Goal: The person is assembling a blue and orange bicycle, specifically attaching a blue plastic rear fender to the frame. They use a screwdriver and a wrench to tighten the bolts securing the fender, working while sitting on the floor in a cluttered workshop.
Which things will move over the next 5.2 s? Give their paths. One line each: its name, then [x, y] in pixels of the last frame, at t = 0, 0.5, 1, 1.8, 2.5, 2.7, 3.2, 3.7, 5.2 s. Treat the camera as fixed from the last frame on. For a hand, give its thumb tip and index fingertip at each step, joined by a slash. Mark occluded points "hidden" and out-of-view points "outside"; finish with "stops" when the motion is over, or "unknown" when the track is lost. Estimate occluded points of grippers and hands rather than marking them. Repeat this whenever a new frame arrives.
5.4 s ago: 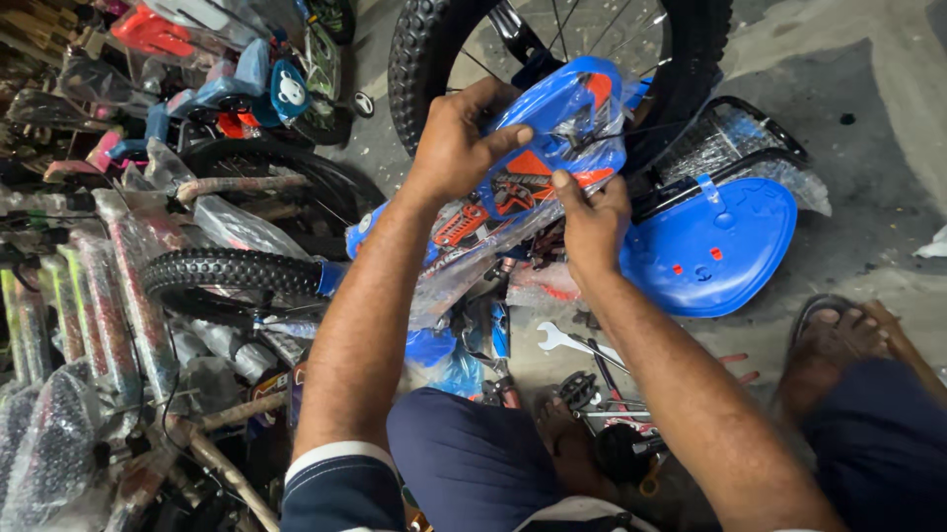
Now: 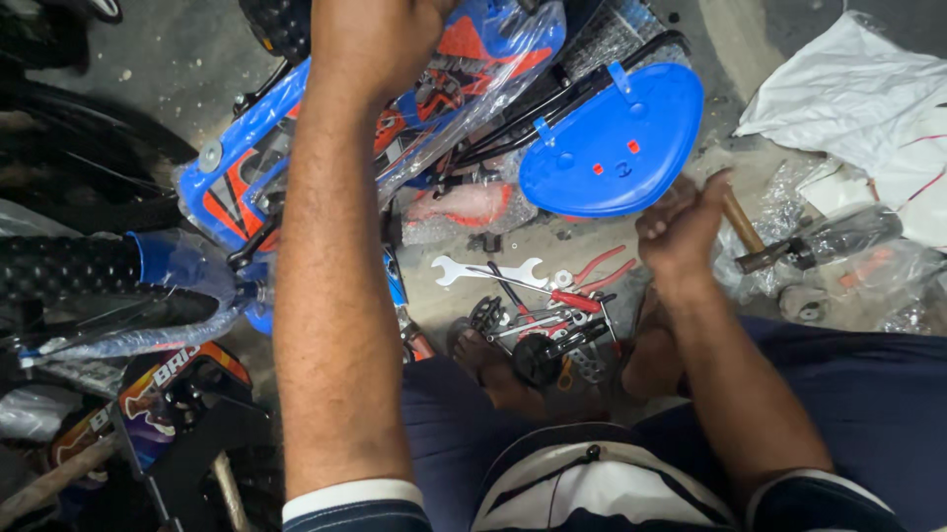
blue and orange plastic guard: hidden hidden hidden [469, 50] [465, 64] [469, 64] [468, 70] [470, 61] [460, 73]
right hand: [737, 172]/[661, 172] [722, 167]/[703, 175] [668, 82]/[680, 77] [543, 45]/[537, 25] [508, 56]/[521, 34] [511, 59]/[520, 35] [512, 57]/[522, 41] [524, 44]/[533, 29] [518, 54]/[519, 36]

